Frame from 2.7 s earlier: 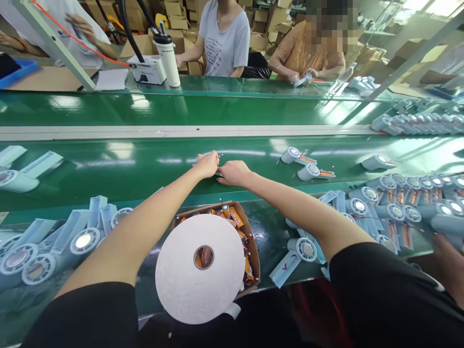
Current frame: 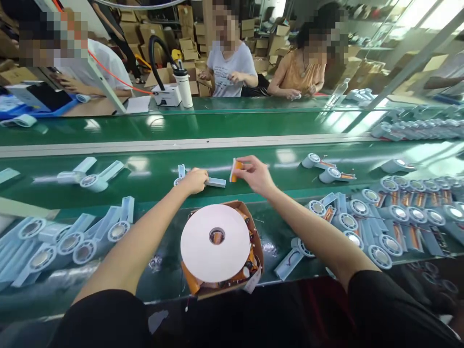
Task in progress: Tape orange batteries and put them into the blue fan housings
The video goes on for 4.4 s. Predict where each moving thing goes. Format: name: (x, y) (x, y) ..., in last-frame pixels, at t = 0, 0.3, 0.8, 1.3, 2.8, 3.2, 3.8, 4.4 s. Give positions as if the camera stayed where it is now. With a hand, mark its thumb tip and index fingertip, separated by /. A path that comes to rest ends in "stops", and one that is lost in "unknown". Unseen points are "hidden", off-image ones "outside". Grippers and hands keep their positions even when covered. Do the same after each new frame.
white tape roll: (215, 241) (215, 241) (215, 241) (200, 238) hidden hidden (214, 236) (214, 236)
blue fan housing: (209, 181) (213, 180) (217, 179) (247, 178) stops
blue fan housing: (180, 176) (180, 176) (180, 176) (180, 176) (180, 176) (180, 176) (208, 178) (206, 183)
orange battery: (236, 170) (220, 179) (223, 181) (257, 179) stops
orange battery: hidden hidden hidden hidden (272, 278) (372, 160) (289, 179) (210, 183)
left hand: (206, 186)/(207, 187) (209, 174)/(212, 176) (215, 181)/(214, 172) (202, 261)/(195, 231) unknown
right hand: (232, 171)/(235, 162) (220, 182)/(216, 178) (231, 184)/(230, 184) outside (218, 276)/(228, 259) (319, 166)/(308, 177) (280, 183)/(280, 166) (211, 189)/(209, 185)

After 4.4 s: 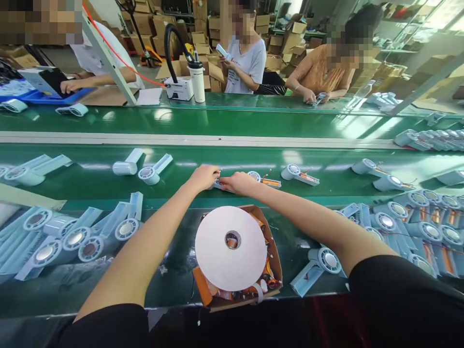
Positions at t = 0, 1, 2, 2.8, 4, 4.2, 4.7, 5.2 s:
white tape roll: (231, 246) (201, 250) (198, 269) (211, 268) (245, 273) (271, 282) (240, 245) (240, 245)
blue fan housing: (218, 183) (286, 181) stops
blue fan housing: (129, 222) (129, 222) (129, 222) (129, 222) (129, 222) (129, 222) (117, 232) (213, 178)
orange battery: (223, 184) (296, 182) stops
orange battery: hidden hidden (299, 283) (296, 279) (335, 252) (408, 200) (412, 266) (416, 243)
left hand: (217, 175)/(218, 177) (208, 291)/(205, 255) (199, 298)/(204, 278) (209, 306)/(226, 271) (256, 309)/(263, 278) (263, 317)/(275, 279) (145, 227)/(138, 222) (209, 185)/(205, 186)
right hand: (222, 189)/(220, 185) outside (292, 273)/(259, 247) (282, 287)/(263, 249) (323, 235)/(315, 211) (378, 195)/(363, 190) (384, 256)/(398, 227) (395, 244)/(411, 224)

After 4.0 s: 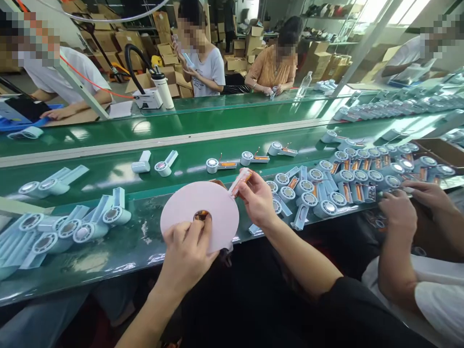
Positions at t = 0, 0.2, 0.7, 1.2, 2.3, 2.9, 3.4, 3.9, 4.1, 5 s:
white tape roll: (200, 217) (224, 224) (203, 208) (203, 208) (203, 208) (203, 208) (202, 210) (142, 238) (109, 253) (163, 219)
blue fan housing: (116, 210) (116, 210) (102, 218) (182, 166) (218, 151) (220, 151) (245, 141) stops
orange battery: (240, 182) (272, 142) (294, 184) (304, 183) (221, 150) (224, 153) (252, 143) stops
left hand: (214, 243)/(214, 219) (222, 251)/(227, 222) (127, 213)/(121, 212) (179, 173)/(177, 175) (212, 149)/(213, 149) (221, 148)/(216, 148) (205, 225)/(213, 199) unknown
right hand: (238, 176)/(243, 168) (265, 145)/(268, 148) (287, 187)/(297, 169) (299, 181)/(309, 167) (220, 151)/(216, 151) (227, 154)/(226, 154) (249, 173)/(248, 179) (203, 312)/(207, 308) (192, 231)/(177, 235) (204, 188)/(199, 180)

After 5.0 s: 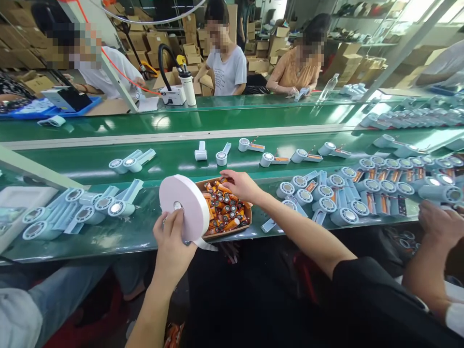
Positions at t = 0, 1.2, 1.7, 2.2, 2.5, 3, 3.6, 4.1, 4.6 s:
white tape roll: (183, 207) (189, 214) (210, 220) (213, 219) (213, 219) (213, 219) (212, 217) (188, 205) (190, 200)
blue fan housing: (223, 154) (223, 154) (223, 154) (240, 161) (243, 162) (244, 159) (255, 156) stops
orange battery: (225, 181) (235, 187) (294, 157) (282, 144) (248, 150) (250, 160) (262, 159) stops
orange battery: hidden hidden hidden hidden hidden hidden (221, 186) (229, 172) (232, 186)
left hand: (188, 235)/(183, 213) (192, 239)/(200, 215) (229, 192)/(226, 187) (243, 165)/(240, 163) (238, 159)/(238, 161) (241, 155)/(241, 153) (192, 240)/(213, 221) (192, 230)/(191, 209) (183, 224)/(199, 203)
right hand: (222, 183)/(217, 175) (231, 197)/(232, 180) (294, 156)/(303, 143) (276, 155)/(280, 143) (246, 157)/(242, 151) (246, 168)/(243, 162) (225, 191)/(225, 190) (226, 183)/(220, 175) (224, 200)/(220, 194)

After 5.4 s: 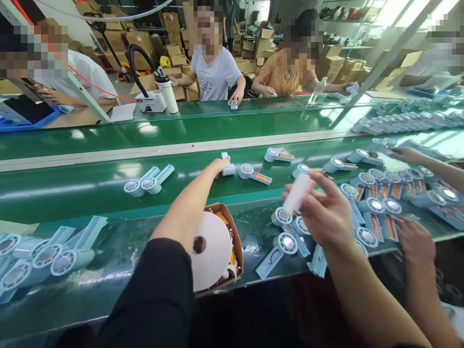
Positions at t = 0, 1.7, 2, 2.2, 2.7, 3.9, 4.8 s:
white tape roll: (203, 247) (203, 247) (203, 247) (203, 247) (198, 246) (111, 297) (161, 296)
blue fan housing: (228, 166) (229, 180) (229, 179) (232, 176) (246, 190) stops
orange battery: (299, 192) (236, 177) (233, 180) (238, 177) (255, 196) stops
orange battery: hidden hidden hidden hidden hidden (188, 227) (224, 273)
left hand: (237, 161)/(229, 164) (231, 179)/(228, 176) unknown
right hand: (309, 198)/(314, 176) (236, 182)/(231, 177) (231, 188)/(228, 182) (237, 184)/(233, 179) (232, 267)/(240, 265) (194, 235)/(194, 231) (214, 309)/(224, 289)

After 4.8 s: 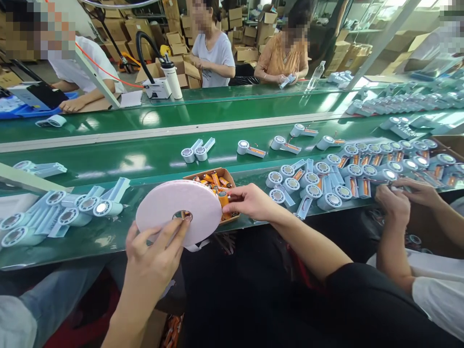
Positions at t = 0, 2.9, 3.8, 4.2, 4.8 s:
white tape roll: (179, 213) (213, 187) (213, 187) (212, 188) (171, 191)
blue fan housing: (204, 149) (231, 154) (232, 146) (242, 141) (247, 146)
orange battery: (223, 198) (238, 141) hidden hidden (254, 149)
left hand: (177, 239)/(190, 219) (233, 160)/(233, 156) (237, 146)/(237, 144) (198, 215)/(214, 194) (175, 225)/(171, 196)
right hand: (216, 214)/(223, 212) (235, 148)/(233, 142) unknown

